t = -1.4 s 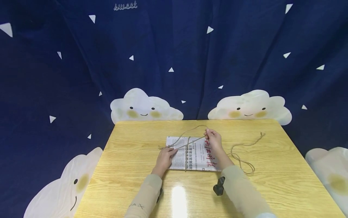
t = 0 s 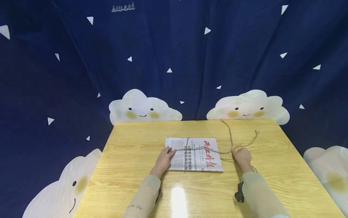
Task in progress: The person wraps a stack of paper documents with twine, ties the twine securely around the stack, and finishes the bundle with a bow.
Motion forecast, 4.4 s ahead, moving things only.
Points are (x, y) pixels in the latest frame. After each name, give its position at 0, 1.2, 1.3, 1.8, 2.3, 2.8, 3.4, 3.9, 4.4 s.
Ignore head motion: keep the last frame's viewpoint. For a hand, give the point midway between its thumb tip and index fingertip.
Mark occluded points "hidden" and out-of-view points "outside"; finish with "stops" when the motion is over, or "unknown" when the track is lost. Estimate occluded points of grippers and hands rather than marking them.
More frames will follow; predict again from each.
brown twine: (212, 150) (216, 152) (217, 152) (212, 150) (205, 147) (201, 147) stops

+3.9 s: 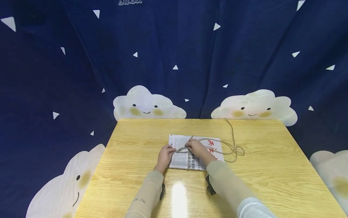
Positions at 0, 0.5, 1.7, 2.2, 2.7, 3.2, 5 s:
right hand: (188, 147) (189, 144) (187, 151) (195, 156) (190, 158) (190, 160) (215, 177)

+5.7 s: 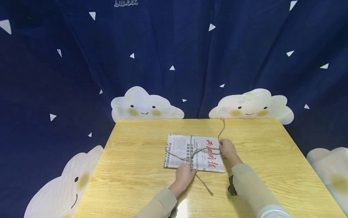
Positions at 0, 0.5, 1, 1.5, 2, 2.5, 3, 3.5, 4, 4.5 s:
left hand: (195, 172) (194, 174) (190, 176) (191, 171) (198, 169) (191, 163) (185, 154) (182, 150) (172, 146) (160, 149)
right hand: (221, 143) (226, 148) (240, 136) (225, 137) (210, 142) (214, 150) (212, 167) (211, 165) (231, 150) (241, 152)

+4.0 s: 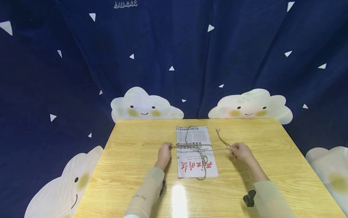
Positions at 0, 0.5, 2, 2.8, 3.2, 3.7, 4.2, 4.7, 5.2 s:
left hand: (172, 146) (160, 149) (180, 147) (166, 149) (179, 149) stops
right hand: (230, 150) (240, 152) (212, 150) (216, 151) (211, 147) (210, 145) (213, 150) (216, 155) (216, 152)

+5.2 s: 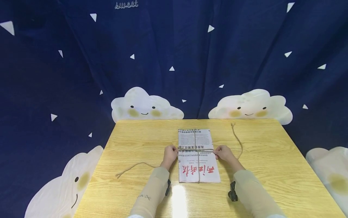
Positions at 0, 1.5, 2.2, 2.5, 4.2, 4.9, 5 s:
right hand: (216, 152) (222, 157) (243, 153) (248, 147) (216, 153) (215, 146) (214, 147)

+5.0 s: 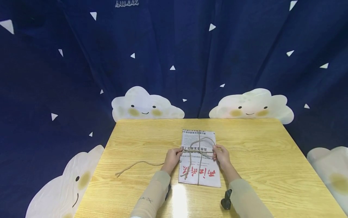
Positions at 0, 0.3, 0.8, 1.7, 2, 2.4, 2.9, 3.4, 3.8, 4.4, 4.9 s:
left hand: (184, 150) (177, 151) (155, 150) (170, 128) (176, 129) (181, 136) (187, 142) (192, 145) (187, 150) (185, 155) (184, 152)
right hand: (215, 146) (214, 148) (214, 148) (213, 148) (213, 148) (213, 148) (213, 149) (212, 151) (214, 152) (212, 149) (223, 149)

